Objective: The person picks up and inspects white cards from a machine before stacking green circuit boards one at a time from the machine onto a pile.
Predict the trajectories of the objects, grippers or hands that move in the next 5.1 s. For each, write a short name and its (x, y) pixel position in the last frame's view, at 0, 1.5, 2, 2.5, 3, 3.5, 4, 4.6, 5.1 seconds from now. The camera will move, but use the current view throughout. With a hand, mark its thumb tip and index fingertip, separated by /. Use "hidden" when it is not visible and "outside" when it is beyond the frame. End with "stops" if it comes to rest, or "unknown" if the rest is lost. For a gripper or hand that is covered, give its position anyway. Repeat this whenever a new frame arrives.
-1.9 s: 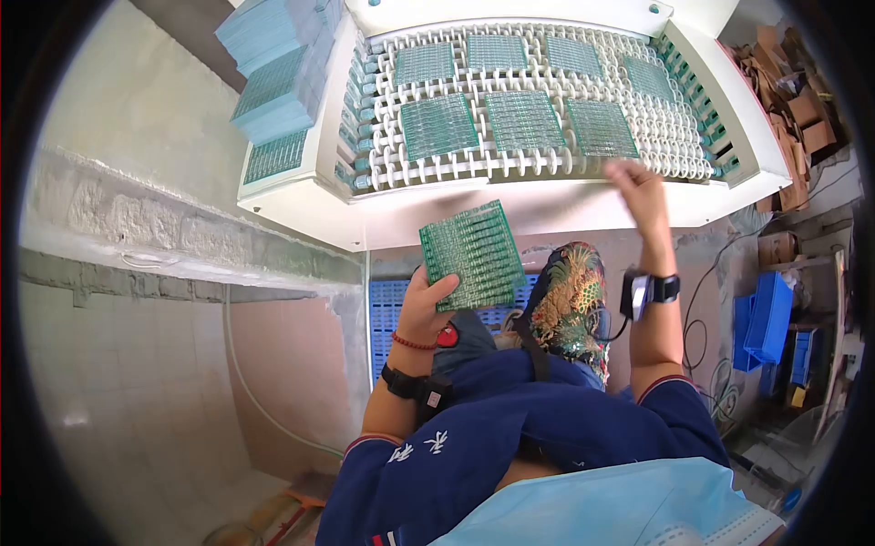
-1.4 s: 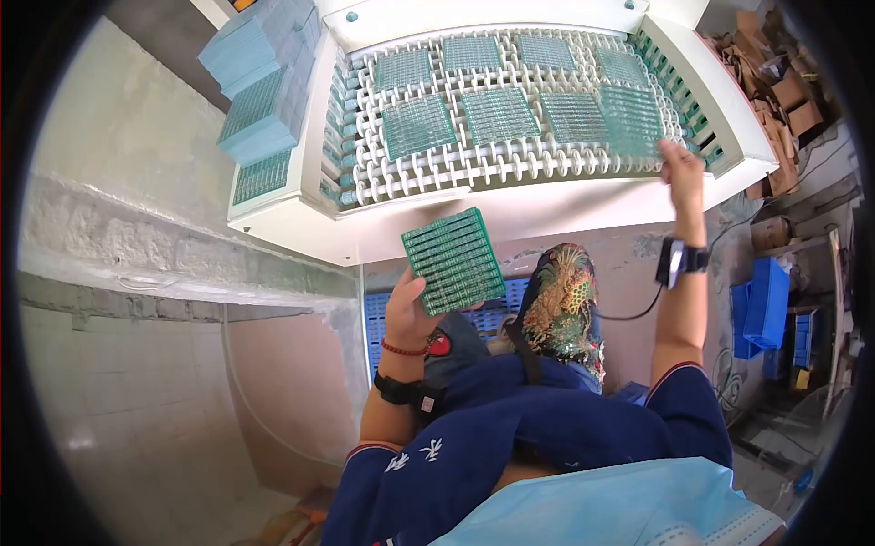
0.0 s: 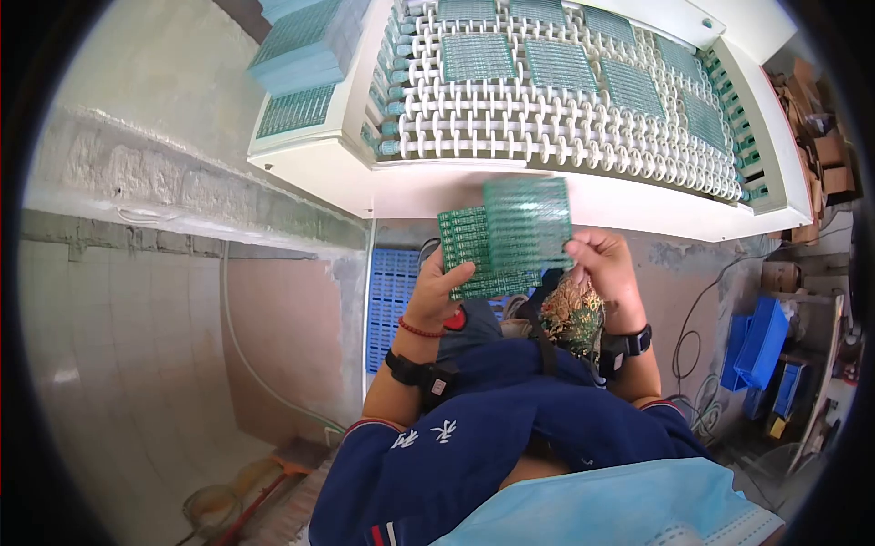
stack of green circuit boards: (476, 254) (469, 253) (484, 258) (501, 245) (489, 244) (474, 258) (474, 273) (492, 271) (486, 271)
green circuit board: (528, 222) (503, 16) stops
green circuit board: hidden (645, 126) (660, 57) stops
green circuit board: hidden hidden (718, 148) (718, 86) stops
green circuit board: hidden hidden hidden hidden hidden (508, 228) (478, 123) (509, 96) (483, 50)
left hand: (468, 264)/(478, 242) (454, 265)/(461, 239) (456, 272)/(474, 243) (472, 267)/(485, 236) (474, 270)/(478, 238) (460, 266)/(475, 242) (442, 287)/(464, 257) (463, 281)/(482, 258) (453, 284)/(478, 260)
right hand: (568, 244)/(567, 249) (664, 137)/(657, 141) (739, 161)/(738, 161) (564, 253)/(557, 252) (537, 260)/(539, 265) (548, 254)/(546, 260) (521, 135)/(519, 144) (549, 122)/(540, 129) (610, 123)/(606, 131)

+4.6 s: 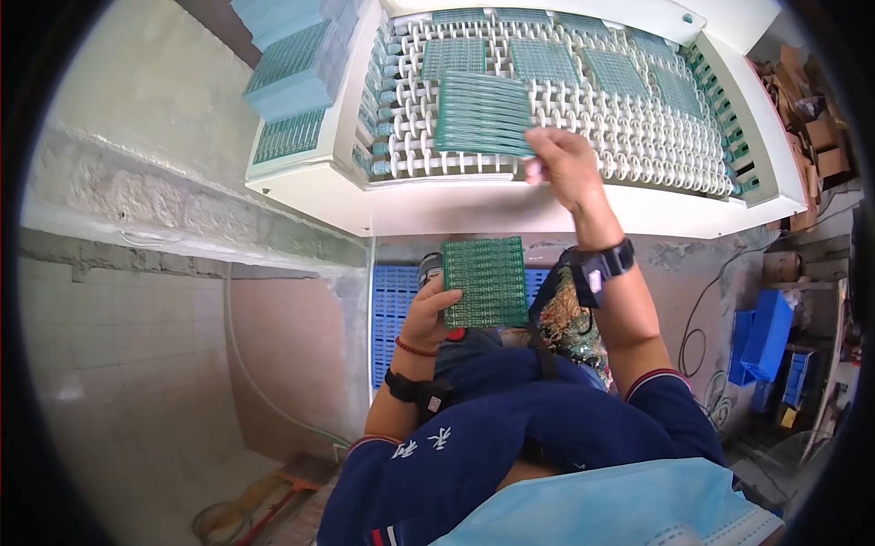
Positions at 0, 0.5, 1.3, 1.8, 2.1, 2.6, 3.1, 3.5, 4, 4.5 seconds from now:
stack of green circuit boards: (484, 283) (476, 282) (527, 241) (500, 252) (494, 274) (487, 246) (481, 233) (457, 155) (469, 127) (492, 92)
green circuit board: (481, 115) (453, 73) stops
green circuit board: hidden (548, 117) (545, 36) stops
green circuit board: hidden hidden hidden (625, 157) (690, 117) (674, 95) stops
green circuit board: hidden hidden hidden hidden hidden hidden hidden (542, 155) (578, 116) (578, 116)
green circuit board: hidden hidden hidden hidden hidden hidden hidden hidden (642, 140) (659, 108)
left hand: (456, 293)/(474, 271) (447, 297)/(470, 273) (488, 256)/(497, 231) (469, 262)/(482, 238) (446, 289)/(472, 258) (463, 257)/(478, 232) (472, 242)/(481, 220) (460, 151)/(456, 129) (479, 150)/(452, 121) (478, 140)/(447, 111)
right hand: (531, 133)/(524, 141) (592, 130)/(589, 137) (581, 225)/(580, 228) (656, 179)/(647, 181) (715, 132)/(719, 129) (546, 253)/(543, 251) (544, 242)/(544, 246) (591, 169)/(588, 180) (669, 149)/(668, 156) (746, 175)/(742, 177)

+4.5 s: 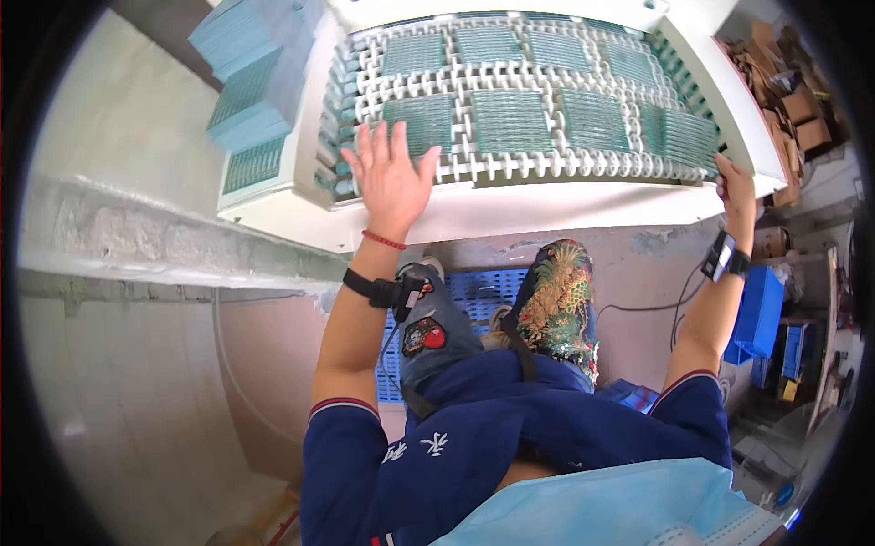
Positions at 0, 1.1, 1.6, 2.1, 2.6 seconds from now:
second stack of green circuit boards: (246, 90) (241, 105) (238, 106) (240, 162) (398, 261)
green circuit board: (673, 134) (662, 102) stops
green circuit board: (690, 139) (628, 201) (615, 206) (614, 200) (423, 155)
left hand: (434, 152)/(402, 125) (242, 130)/(222, 123) (216, 128)/(237, 123) (211, 214)/(232, 195) (357, 301)/(382, 281)
right hand: (718, 157)/(714, 159) (661, 227)/(654, 228) (650, 228)/(643, 231) (645, 229)/(640, 231) (462, 164)/(459, 166)

